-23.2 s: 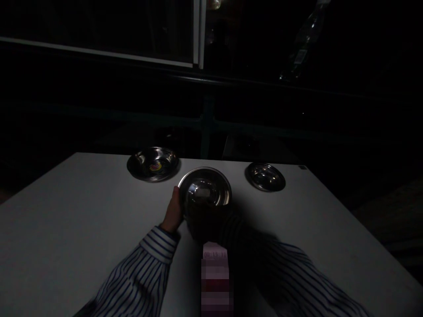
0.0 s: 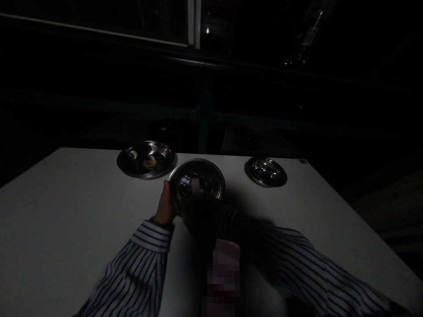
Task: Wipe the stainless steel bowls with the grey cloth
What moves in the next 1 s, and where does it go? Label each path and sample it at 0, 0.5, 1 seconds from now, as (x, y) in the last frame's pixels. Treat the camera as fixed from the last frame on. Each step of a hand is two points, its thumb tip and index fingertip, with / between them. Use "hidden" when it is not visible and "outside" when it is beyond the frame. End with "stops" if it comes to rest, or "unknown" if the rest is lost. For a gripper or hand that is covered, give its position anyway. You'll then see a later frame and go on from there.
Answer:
grey cloth: (194, 216) (185, 215) hidden
right hand: (187, 217)/(182, 202) (180, 222)/(177, 201) unknown

